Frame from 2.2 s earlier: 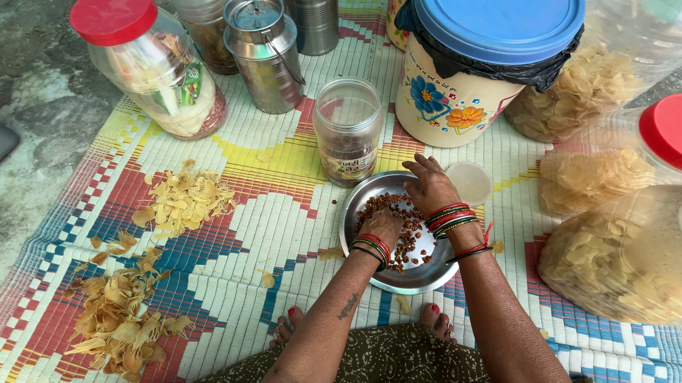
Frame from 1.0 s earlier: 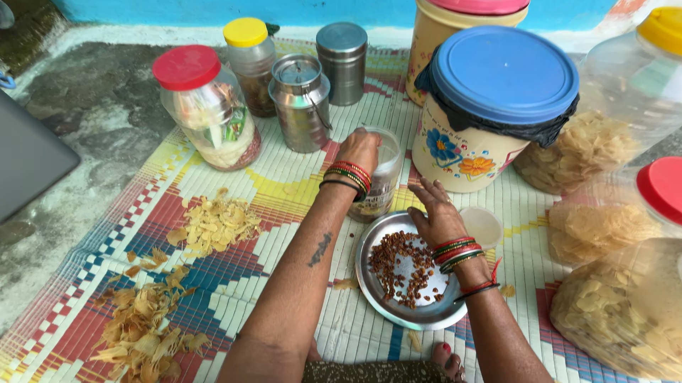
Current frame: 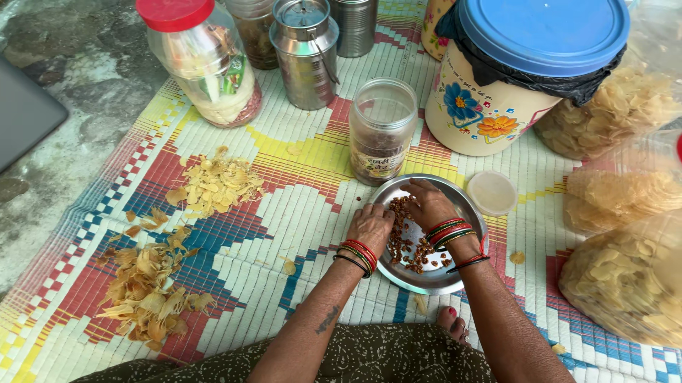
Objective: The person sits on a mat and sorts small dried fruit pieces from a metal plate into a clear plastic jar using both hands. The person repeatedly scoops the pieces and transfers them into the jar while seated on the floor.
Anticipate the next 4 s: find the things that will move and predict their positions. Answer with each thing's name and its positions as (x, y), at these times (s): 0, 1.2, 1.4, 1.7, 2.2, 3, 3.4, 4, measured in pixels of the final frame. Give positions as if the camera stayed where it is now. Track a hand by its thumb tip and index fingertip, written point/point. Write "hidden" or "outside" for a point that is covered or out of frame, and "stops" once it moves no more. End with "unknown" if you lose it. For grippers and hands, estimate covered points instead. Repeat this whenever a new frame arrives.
left hand: (381, 230)/(388, 213) (391, 192)/(397, 184) (387, 132)/(392, 119) (376, 121)/(384, 109) (377, 199)/(385, 181) (389, 235)/(401, 228) (390, 233)/(396, 228) (387, 131)/(388, 124)
right hand: (409, 205)/(403, 186) (419, 187)/(415, 158) (417, 170)/(414, 140) (414, 162)/(413, 131) (426, 193)/(426, 165) (423, 198)/(423, 173) (422, 199)/(421, 174) (415, 177)/(414, 149)

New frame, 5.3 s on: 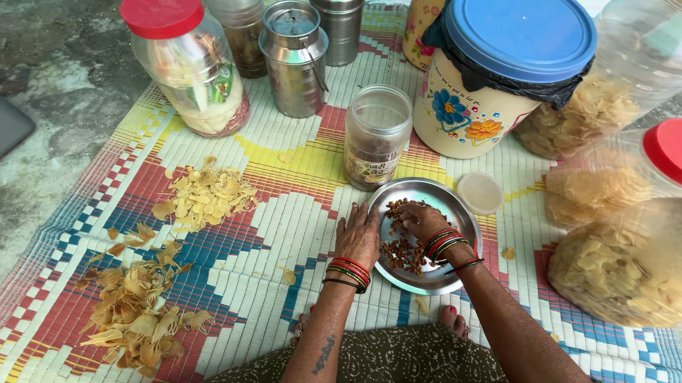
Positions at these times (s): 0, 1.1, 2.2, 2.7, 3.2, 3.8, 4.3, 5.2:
small brown dried fruit pieces: (405, 238) (408, 241) (413, 235) (418, 225) (418, 225) (416, 240) (416, 240) (417, 228)
left hand: (374, 234)/(375, 208) (382, 221)/(377, 187) (380, 212)/(375, 176) (381, 212)/(375, 178) (381, 214)/(375, 181) (380, 199)/(376, 166) (371, 194)/(368, 160) (377, 209)/(378, 179)
right hand: (409, 221)/(402, 208) (405, 181)/(404, 176) (398, 241)/(401, 221) (389, 254)/(384, 228) (392, 248)/(388, 237) (406, 189)/(401, 181) (408, 119)/(408, 111) (399, 269)/(394, 247)

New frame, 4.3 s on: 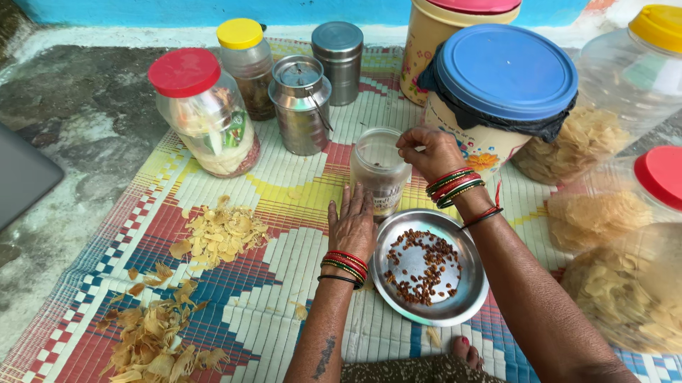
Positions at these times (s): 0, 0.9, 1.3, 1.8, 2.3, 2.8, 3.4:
small brown dried fruit pieces: (423, 266) (419, 253) (418, 245) (419, 246) (419, 263) (419, 263) (426, 250)
left hand: (372, 223)/(367, 191) (379, 238)/(378, 208) (379, 240)/(378, 211) (381, 238)/(379, 210) (377, 229)/(372, 197) (391, 228)/(389, 196) (400, 253)/(403, 221)
right hand: (402, 152)/(401, 145) (405, 295)/(399, 273) (391, 284)/(382, 272) (404, 269)/(402, 267) (392, 151)/(390, 143) (413, 192)/(410, 189) (426, 286)/(420, 257)

